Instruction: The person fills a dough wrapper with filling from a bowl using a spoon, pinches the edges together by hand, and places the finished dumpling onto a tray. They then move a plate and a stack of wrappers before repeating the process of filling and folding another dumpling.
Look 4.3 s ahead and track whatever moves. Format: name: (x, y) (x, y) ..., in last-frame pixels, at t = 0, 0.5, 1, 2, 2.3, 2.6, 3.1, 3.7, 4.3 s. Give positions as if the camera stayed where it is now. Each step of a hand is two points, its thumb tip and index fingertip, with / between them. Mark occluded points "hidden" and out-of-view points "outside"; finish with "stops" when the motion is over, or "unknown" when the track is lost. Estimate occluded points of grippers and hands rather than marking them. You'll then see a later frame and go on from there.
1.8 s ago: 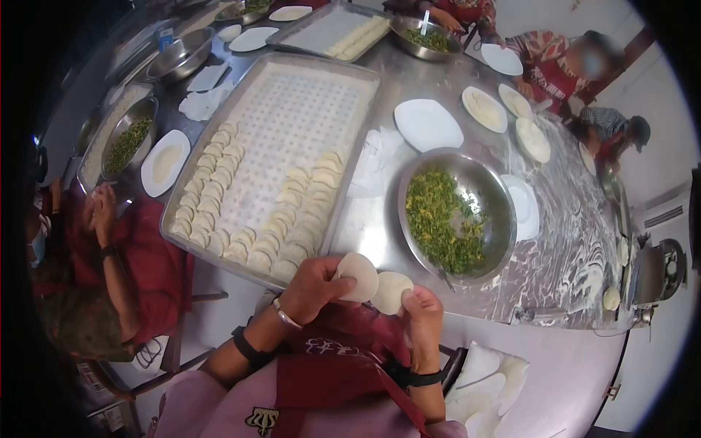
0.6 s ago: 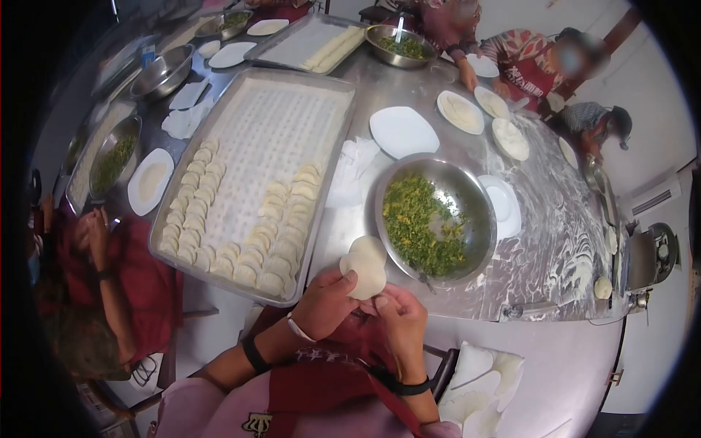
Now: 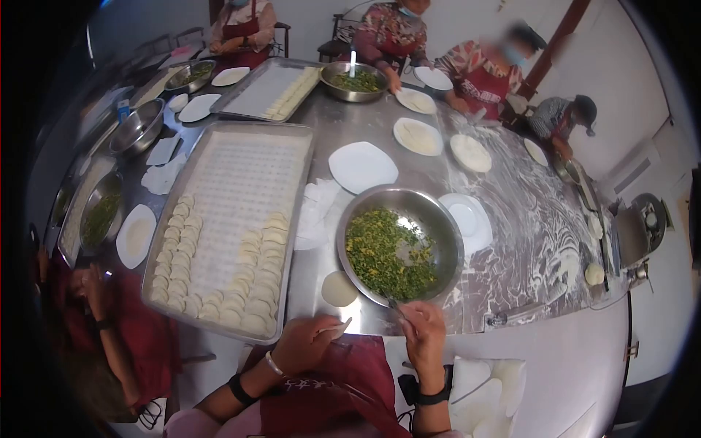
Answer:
round dough wrapper / dumpling: (341, 326) (349, 314) (347, 304) (359, 257) (375, 248) (370, 256) (368, 278) (368, 289) (366, 282)
flat metal filling spoon: (396, 309) (396, 295) (410, 250) (412, 251) (409, 256) (403, 277) (400, 281) (398, 285) (442, 268)
left hand: (332, 332)/(337, 322) (339, 315)/(346, 299) (338, 310)/(349, 292) (351, 249)/(364, 242) (357, 231)/(377, 227) (353, 237)/(375, 233) (355, 262)/(375, 262) (367, 279)/(378, 276) (347, 259)/(373, 261)
right hand: (404, 322)/(404, 305) (400, 299)/(400, 292) (432, 248)/(430, 249) (438, 252)/(428, 250) (431, 266)/(426, 260) (411, 291)/(410, 282) (431, 274)/(422, 274) (429, 277)/(420, 277) (479, 276)/(472, 273)

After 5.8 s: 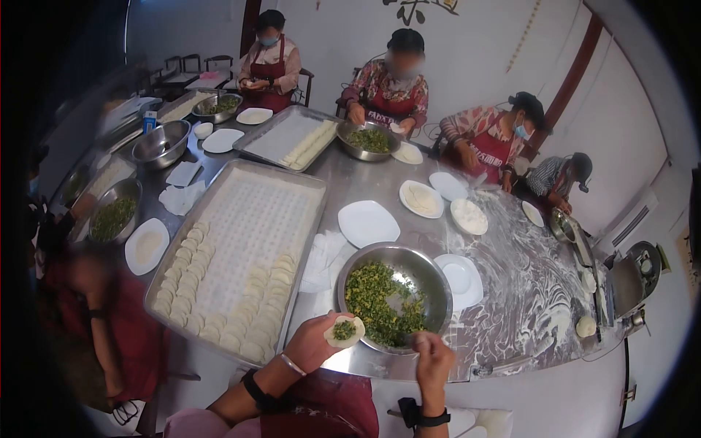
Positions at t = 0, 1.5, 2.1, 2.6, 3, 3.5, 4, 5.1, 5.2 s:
round dough wrapper / dumpling: (344, 331) (328, 338) (330, 335) (317, 337) (320, 344) (316, 342) (319, 324) (319, 336) (321, 337)
left hand: (347, 329)/(350, 316) (325, 331)/(340, 323) (326, 339)/(343, 325) (324, 352)/(330, 328) (327, 357)/(334, 330) (324, 344)/(329, 322) (311, 329)/(318, 313) (320, 343)/(324, 324) (319, 344)/(326, 326)
right hand: (421, 338)/(419, 336) (335, 352)/(339, 345) (335, 348)/(337, 341) (327, 349)/(330, 342) (331, 345)/(334, 341) (329, 336)/(332, 327) (327, 337)/(335, 320) (327, 342)/(330, 332) (326, 342)/(330, 335)

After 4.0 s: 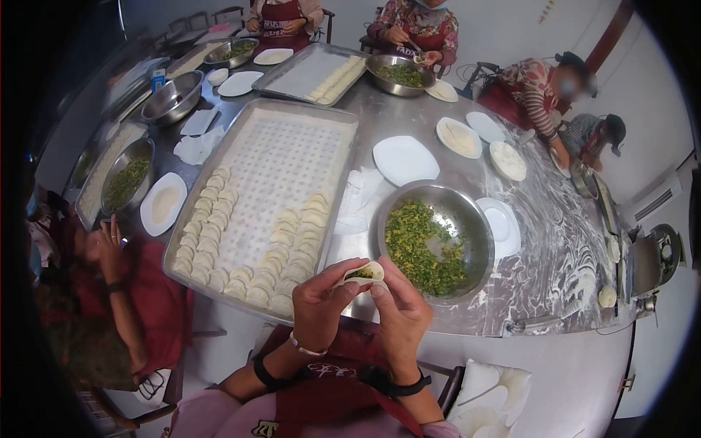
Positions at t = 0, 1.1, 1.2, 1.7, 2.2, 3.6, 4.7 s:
round dough wrapper / dumpling: (363, 275) (364, 289) (365, 291) (368, 293) (361, 298) (358, 289) (349, 300)
left hand: (354, 282)/(361, 262) (364, 297)/(369, 274) (363, 298)/(370, 277) (362, 301)/(372, 278) (360, 304)/(371, 278) (363, 304)/(368, 275) (353, 311)/(359, 278)
right hand: (372, 290)/(381, 270) (372, 296)/(376, 285) (372, 297)/(376, 288) (370, 301)/(375, 281) (366, 303)/(367, 290) (364, 296)/(368, 288) (348, 303)/(351, 294)

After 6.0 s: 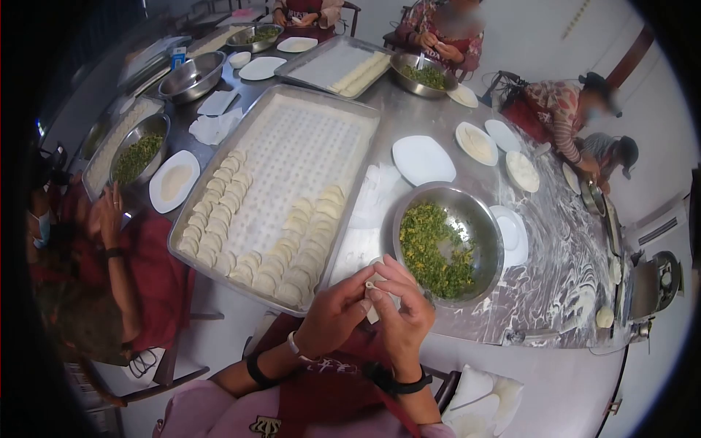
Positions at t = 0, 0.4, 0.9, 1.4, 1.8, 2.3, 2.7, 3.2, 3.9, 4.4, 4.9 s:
round dough wrapper / dumpling: (372, 296) (374, 303) (367, 313) (367, 296) (365, 293) (372, 292) (370, 295) (373, 298) (361, 312) (354, 319) (366, 300)
left hand: (367, 302)/(370, 266) (367, 310)/(378, 271) (367, 312)/(375, 278) (366, 308)/(373, 284) (364, 304)/(370, 283) (357, 290)/(378, 270) (358, 292)/(380, 269) (356, 295)/(381, 276) (350, 297)/(377, 293) (351, 299)/(379, 300) (357, 302)/(378, 289)
right hand: (372, 292)/(376, 283) (364, 301)/(368, 281) (359, 309)/(361, 298) (358, 302)/(363, 279) (363, 296)/(364, 270) (367, 290)/(381, 260) (378, 293)/(384, 285) (374, 298)/(381, 283) (367, 314)/(368, 306) (360, 327)/(361, 313) (368, 306)/(370, 298)

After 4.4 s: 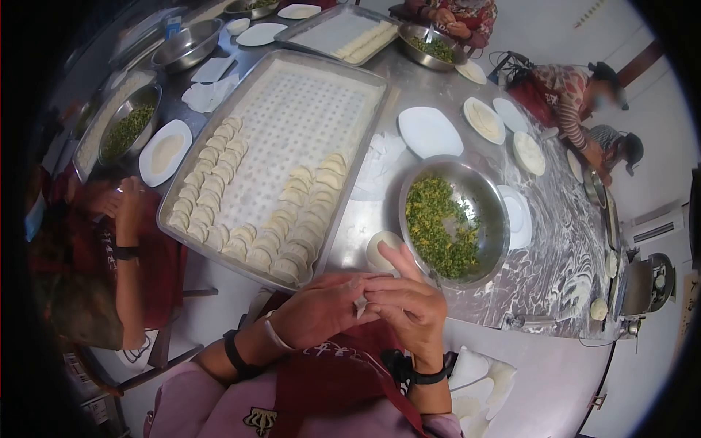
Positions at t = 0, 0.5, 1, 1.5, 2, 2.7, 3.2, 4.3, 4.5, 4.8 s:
round dough wrapper / dumpling: (360, 303) (372, 282) (373, 287) (370, 291) (371, 293) (360, 286) (356, 281) (295, 256) (282, 251) (226, 214)
left hand: (357, 282)/(387, 282) (364, 285)/(385, 270) (370, 301)/(383, 271) (370, 301)/(382, 277) (370, 304)/(380, 287) (363, 299)/(367, 272) (338, 272)/(366, 265) (264, 247)/(306, 237) (250, 241)/(292, 230) (231, 220)/(233, 199)
right hand: (366, 313)/(367, 296) (376, 289)/(378, 280) (374, 289)/(378, 280) (371, 290)/(376, 285) (366, 293)/(370, 284) (349, 295)/(356, 265) (354, 280)/(357, 253) (424, 303)/(417, 288) (437, 305)/(432, 295) (432, 299)/(431, 289)

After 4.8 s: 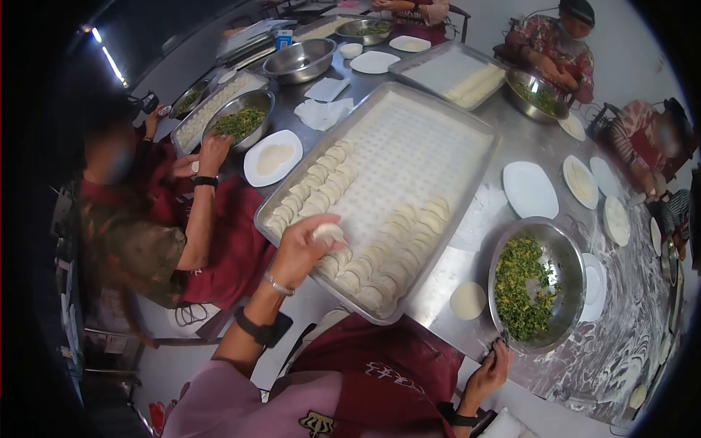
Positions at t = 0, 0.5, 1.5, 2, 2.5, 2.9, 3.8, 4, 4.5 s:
round dough wrapper / dumpling: (328, 233) (351, 238) stops
round dough wrapper: (468, 300) (468, 300) (468, 300) (468, 300) (468, 300) (468, 300) hidden hidden (432, 328)
left hand: (334, 242)/(339, 222) (346, 242)/(360, 232) (345, 241)/(362, 232) (392, 335)/(402, 316) (320, 257)/(323, 251) (321, 238)/(334, 224) (340, 285)/(347, 271) (372, 318)/(378, 308) (410, 335)/(420, 338)
right hand: (495, 355)/(497, 346) (492, 356)/(494, 344) (492, 353)/(495, 343) (459, 318)/(474, 299) (458, 306)/(476, 290) (452, 303)/(478, 284) (429, 308)/(459, 277) (416, 324)/(442, 290) (434, 330)/(436, 316)

